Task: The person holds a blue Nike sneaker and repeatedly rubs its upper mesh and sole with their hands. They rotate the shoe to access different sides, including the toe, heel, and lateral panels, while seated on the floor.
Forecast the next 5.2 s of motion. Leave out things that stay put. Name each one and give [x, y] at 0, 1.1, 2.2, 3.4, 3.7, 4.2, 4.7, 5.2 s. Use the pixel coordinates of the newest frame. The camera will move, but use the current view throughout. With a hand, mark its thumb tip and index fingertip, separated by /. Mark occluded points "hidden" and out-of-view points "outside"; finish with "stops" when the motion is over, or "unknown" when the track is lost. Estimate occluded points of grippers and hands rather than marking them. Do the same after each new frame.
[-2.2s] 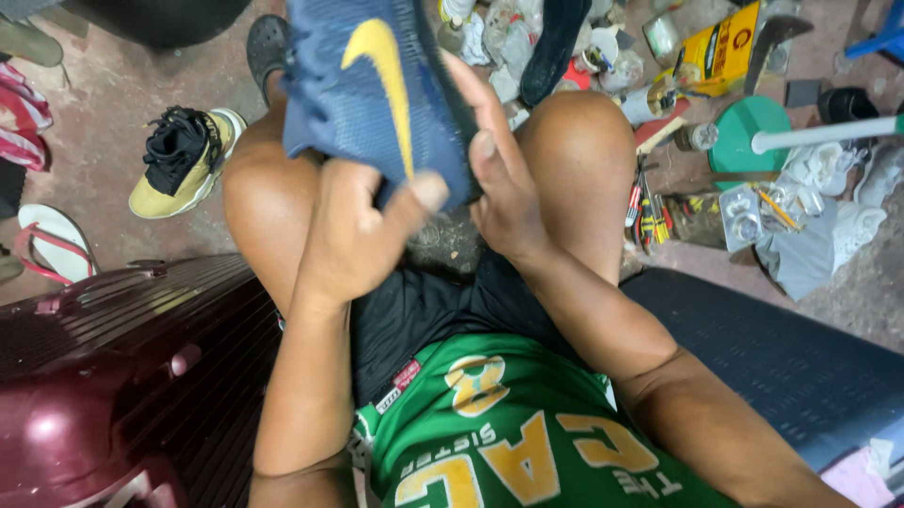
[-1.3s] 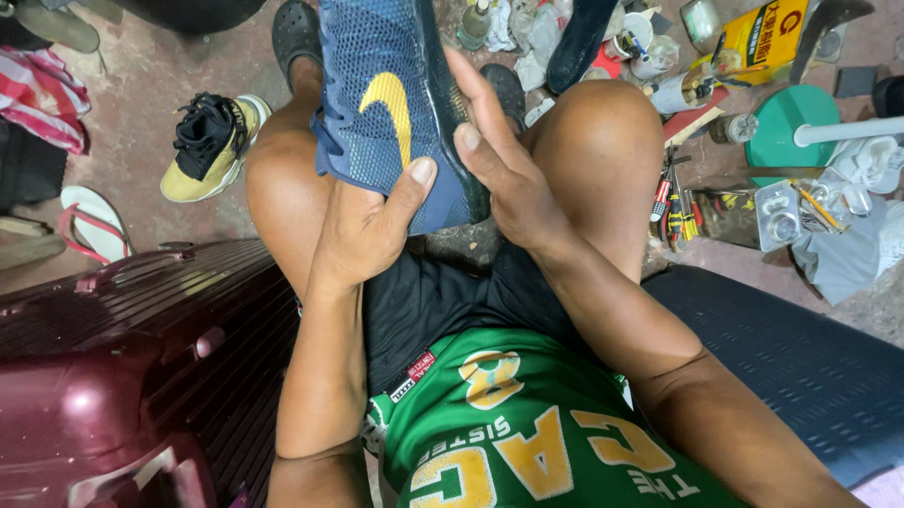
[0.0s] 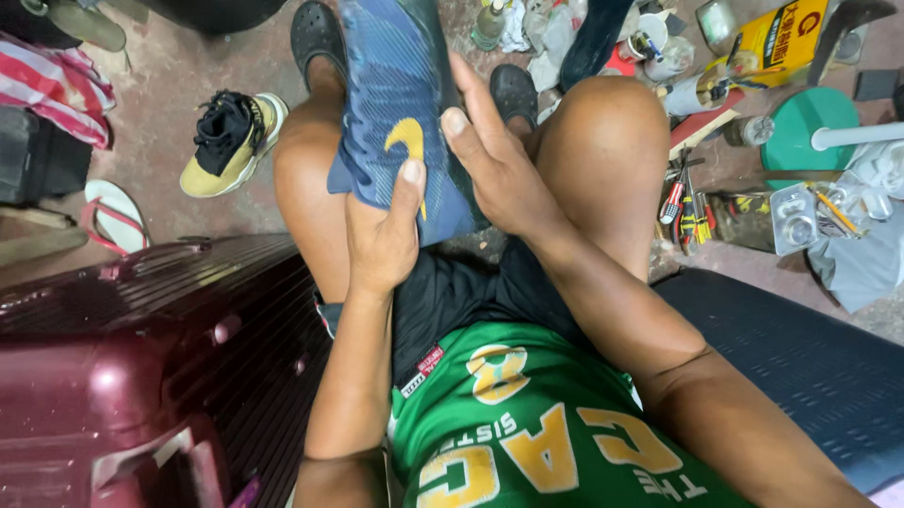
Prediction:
blue Nike sneaker with yellow swoosh: [403, 110] [437, 133] [461, 147] [455, 231] [438, 226] [421, 232] [428, 232] [452, 260]
left hand: [412, 167]/[409, 128] [455, 243]/[451, 179] [466, 287]/[464, 212] [497, 341]/[470, 249] [456, 331]/[436, 266] [312, 312]/[346, 223] [229, 303]/[346, 167] [268, 334]/[372, 202]
right hand: [452, 116]/[448, 55] [510, 57]/[461, 23] [543, 55]/[461, 46] [610, 185]/[494, 73] [515, 193]/[497, 84] [643, 107]/[495, 92] [679, 217]/[521, 80] [668, 228]/[552, 152]

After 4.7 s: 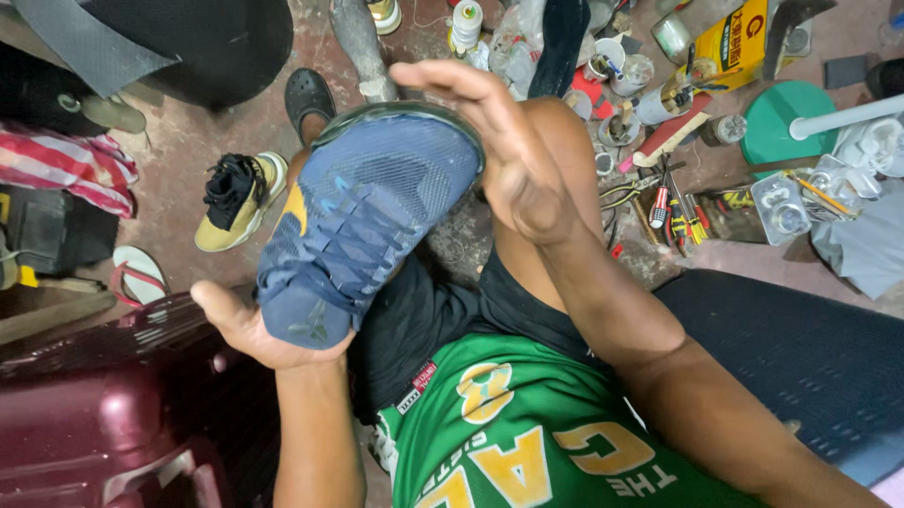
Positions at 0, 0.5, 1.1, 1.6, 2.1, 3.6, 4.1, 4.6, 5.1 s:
blue Nike sneaker with yellow swoosh: [360, 219] [388, 245] [377, 250] [388, 251] [390, 251] [368, 242] [447, 198] [449, 169] [433, 158]
left hand: [190, 286]/[308, 181] [231, 319]/[337, 213] [222, 318]/[314, 211] [224, 305]/[344, 218] [231, 305]/[351, 213] [264, 298]/[313, 234] [276, 214]/[395, 144] [347, 291]/[424, 229] [447, 311]/[418, 265]
right hand: [530, 170]/[420, 85] [531, 184]/[454, 141] [526, 174]/[428, 156] [519, 152]/[404, 135] [506, 136]/[407, 146] [475, 104]/[394, 120] [564, 209]/[431, 72] [522, 67]/[418, 86] unknown

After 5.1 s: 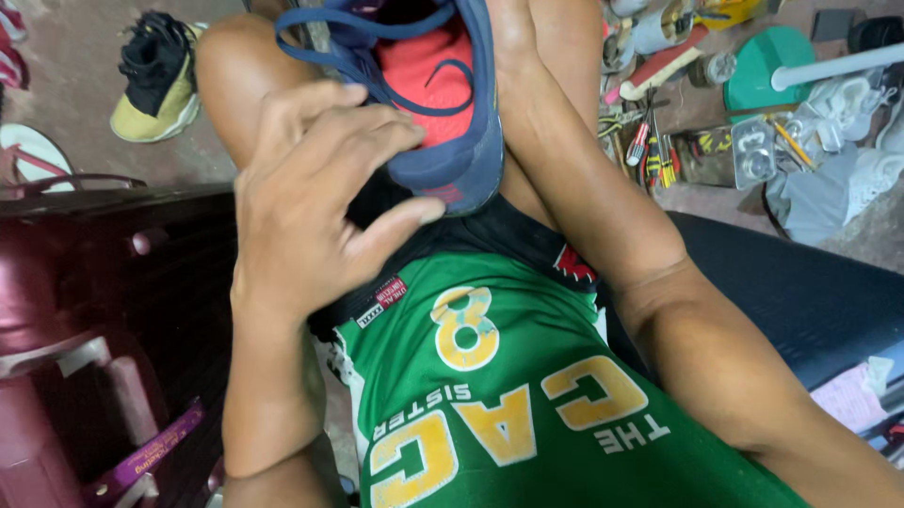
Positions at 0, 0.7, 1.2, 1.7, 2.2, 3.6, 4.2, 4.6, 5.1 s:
blue Nike sneaker with yellow swoosh: [415, 36] [389, 15] outside outside outside outside outside outside [414, 6]
left hand: [429, 201]/[399, 137] [406, 48]/[395, 47] outside outside outside [482, 29]/outside outside outside outside

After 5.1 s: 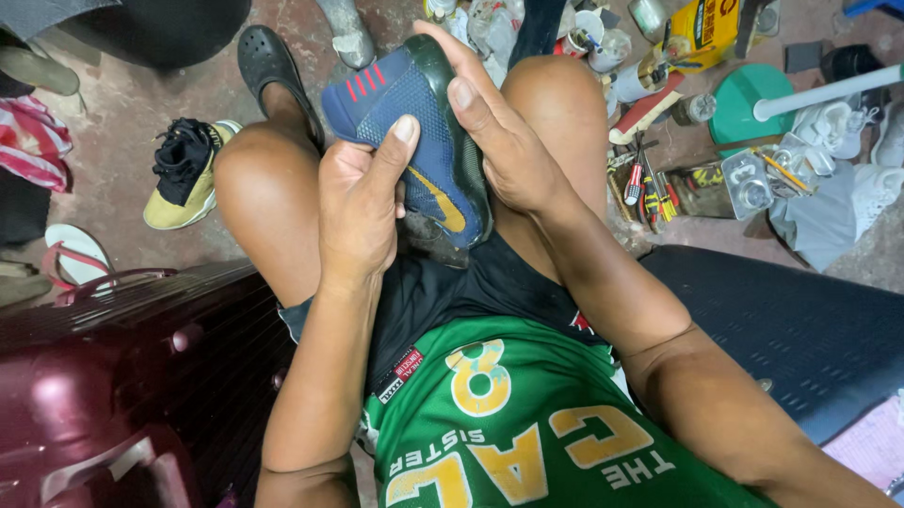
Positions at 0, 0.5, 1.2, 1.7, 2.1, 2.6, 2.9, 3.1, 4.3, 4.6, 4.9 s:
blue Nike sneaker with yellow swoosh: [421, 141] [414, 122] [407, 131] [414, 145] [412, 142] [410, 140] [404, 136] [401, 139] [332, 150] [324, 154] [329, 158]
left hand: [407, 124]/[424, 113] [426, 132]/[426, 109] [386, 105]/[404, 106] [380, 107]/[396, 105] [360, 86]/[378, 91] [367, 85]/[378, 90] [380, 107]/[375, 96] [400, 148]/[386, 112] [356, 175]/[313, 148] [353, 177]/[318, 159] [358, 180]/[322, 161]
right hand: [461, 87]/[426, 39] [448, 76]/[422, 41] [428, 94]/[426, 43] [414, 159]/[429, 43] [430, 148]/[434, 62] [444, 118]/[420, 74] [446, 124]/[412, 93] [440, 127]/[418, 98] [420, 221]/[405, 121] [427, 160]/[402, 136] [417, 162]/[400, 138]

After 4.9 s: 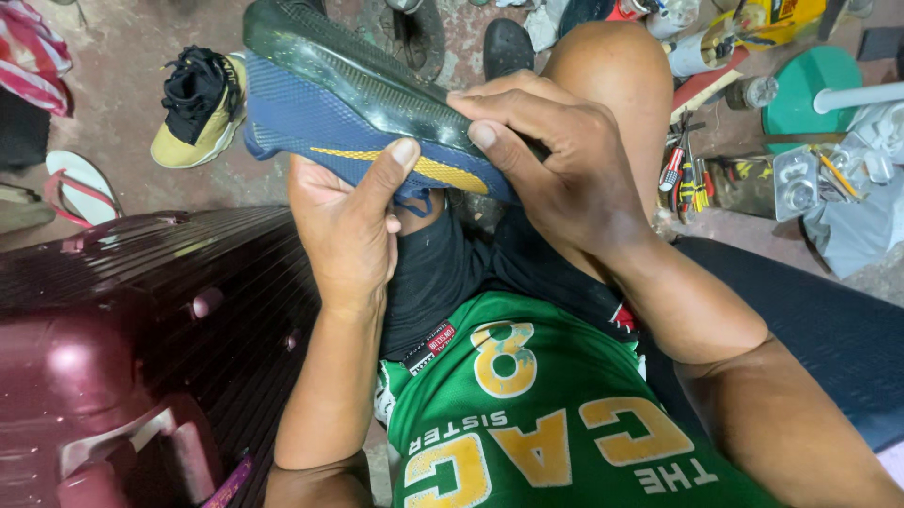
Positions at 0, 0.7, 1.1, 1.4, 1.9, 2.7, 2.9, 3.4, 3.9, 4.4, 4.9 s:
blue Nike sneaker with yellow swoosh: [374, 116] [382, 118] [372, 129] [372, 115] [517, 125] [513, 228] [509, 225] [499, 235] [490, 235] [493, 225] [491, 213]
left hand: [403, 144]/[364, 118] [411, 150]/[375, 121] [366, 151]/[344, 129] [347, 160]/[336, 130] [402, 235]/[445, 199] [450, 196]/[451, 174] [456, 197]/[457, 177] [442, 200]/[453, 185] [460, 210]/[451, 189] [455, 194]/[440, 183] [461, 190]/[440, 170]
right hand: [475, 131]/[458, 100] [403, 128]/[471, 98] [440, 12]/[418, 36] [629, 181]/[588, 167] [544, 143]/[532, 79] [539, 205]/[490, 145] [523, 233]/[509, 112] [481, 227]/[519, 104] [474, 226]/[512, 109] [472, 241]/[519, 106] [469, 252]/[531, 103]

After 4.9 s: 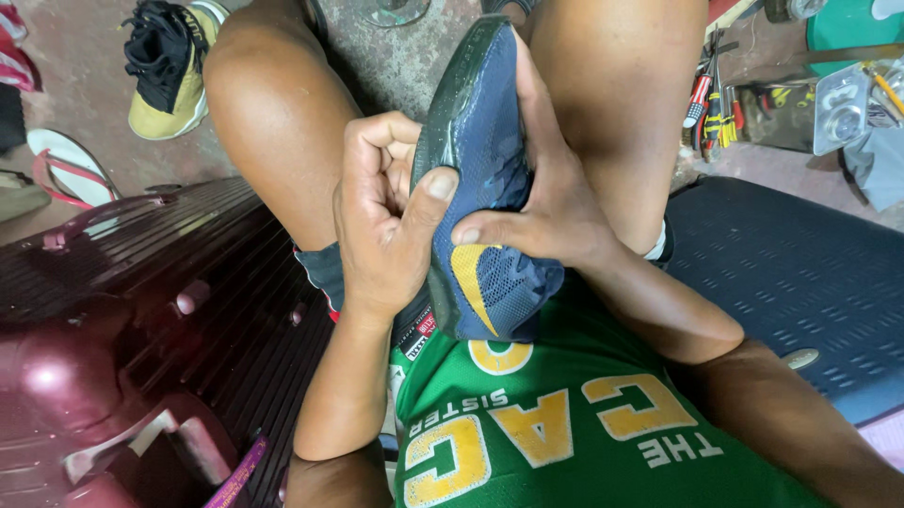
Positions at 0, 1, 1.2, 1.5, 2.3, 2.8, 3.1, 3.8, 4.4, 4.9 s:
blue Nike sneaker with yellow swoosh: [480, 190] [479, 203] [479, 199] [478, 209] [359, 155] [431, 51] [440, 45] [445, 30] [440, 64] outside
left hand: [442, 168]/[419, 144] [414, 124]/[434, 106] [419, 124]/[435, 104] [428, 182]/[406, 118] [234, 49]/[289, 43] [442, 175]/[410, 154] [468, 58]/[447, 86] outside outside [453, 159]/[431, 101]
right hand: [458, 234]/[524, 53] [453, 218]/[538, 49] [449, 212]/[538, 48] [446, 216]/[527, 44] [476, 201]/[445, 176] [505, 62]/[449, 51] [502, 29]/[430, 69] [519, 85]/[505, 6] [468, 104]/outside [534, 16]/outside

